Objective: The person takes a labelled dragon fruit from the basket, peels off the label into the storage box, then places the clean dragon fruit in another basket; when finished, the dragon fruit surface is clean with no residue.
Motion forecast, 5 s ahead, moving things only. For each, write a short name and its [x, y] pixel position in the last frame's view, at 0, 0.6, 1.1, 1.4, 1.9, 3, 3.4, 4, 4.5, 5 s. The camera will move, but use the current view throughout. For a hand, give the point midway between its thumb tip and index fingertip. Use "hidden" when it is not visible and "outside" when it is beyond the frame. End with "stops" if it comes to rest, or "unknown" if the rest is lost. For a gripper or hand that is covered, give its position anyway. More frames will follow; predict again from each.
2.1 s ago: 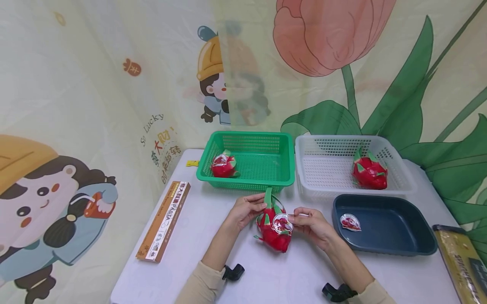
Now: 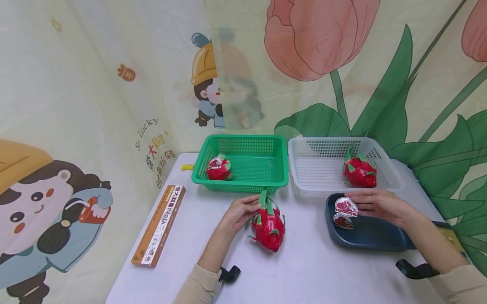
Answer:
red dragon fruit: [268, 227] [268, 227] [268, 228] [268, 227] [269, 227] [270, 227] [270, 226] [271, 230] [272, 233] [275, 236]
round red and white label: [346, 207] [359, 215] [363, 222] stops
right hand: [350, 196] [360, 205] [365, 209] [366, 208] [368, 208] [327, 193] [296, 194] [276, 205] [277, 205] [280, 204]

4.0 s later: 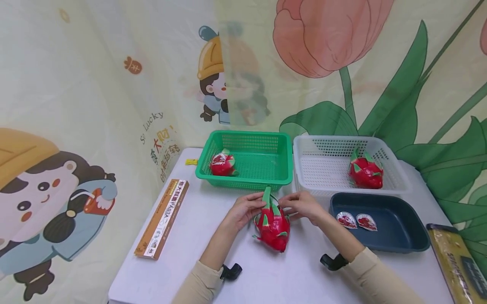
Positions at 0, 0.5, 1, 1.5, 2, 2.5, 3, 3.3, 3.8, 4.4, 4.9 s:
red dragon fruit: [273, 228] [274, 231] [278, 235] [300, 232] [326, 208] [330, 179] [334, 163] [334, 166] [337, 171] [336, 169] [331, 170]
left hand: [264, 197] [267, 198] [271, 200] [279, 193] [294, 186] [298, 183] stops
right hand: [279, 204] [281, 203] [284, 203] [306, 199] [334, 176] [341, 151] [342, 143] [344, 146] [343, 149] [344, 150] [345, 143]

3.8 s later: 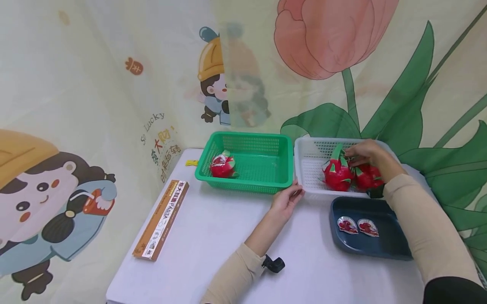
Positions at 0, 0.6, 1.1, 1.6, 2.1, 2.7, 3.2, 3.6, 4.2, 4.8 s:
left hand: [298, 184] [297, 183] [297, 185] [277, 193] [225, 182] [202, 177] stops
right hand: [346, 151] [346, 153] [347, 146] [329, 138] [287, 139] [249, 141] [236, 142] [230, 149] [228, 145] [229, 145]

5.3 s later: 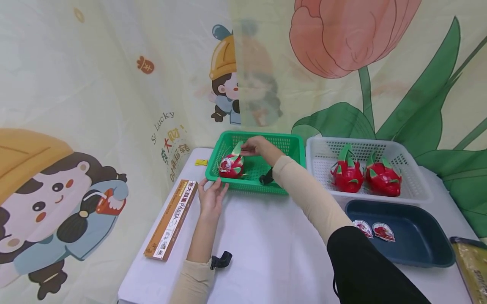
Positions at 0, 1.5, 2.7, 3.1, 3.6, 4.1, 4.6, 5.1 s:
red dragon fruit: [231, 166] [265, 176] [299, 237] [293, 239] [290, 231] [291, 230] [295, 229] [295, 229]
round red and white label: [228, 163] [262, 180] [298, 243] [291, 243] [290, 230] [290, 230] [298, 228] [297, 228]
left hand: [212, 177] [212, 177] [213, 177] [212, 177] [212, 177] [212, 177] [216, 177] [229, 182]
right hand: [238, 147] [273, 144] [304, 200] [299, 205] [295, 199] [296, 197] [297, 197] [303, 199]

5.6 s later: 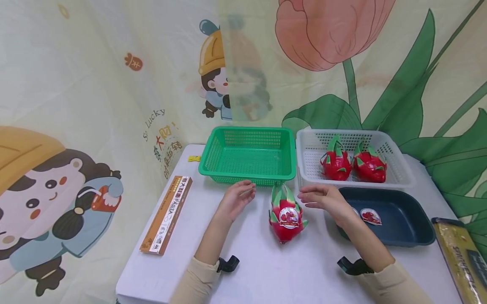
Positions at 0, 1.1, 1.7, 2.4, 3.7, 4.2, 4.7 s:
round red and white label: [288, 218] [288, 218] [289, 218] [288, 218] [282, 214] stops
left hand: [250, 184] [276, 193] [275, 193] [276, 196] [272, 195] stops
right hand: [301, 193] [291, 199] [288, 203] [286, 206] [282, 206] [281, 210] [282, 210]

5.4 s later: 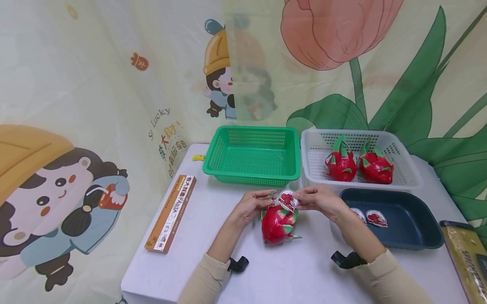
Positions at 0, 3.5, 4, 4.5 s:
round red and white label: [288, 200] hidden hidden [396, 216]

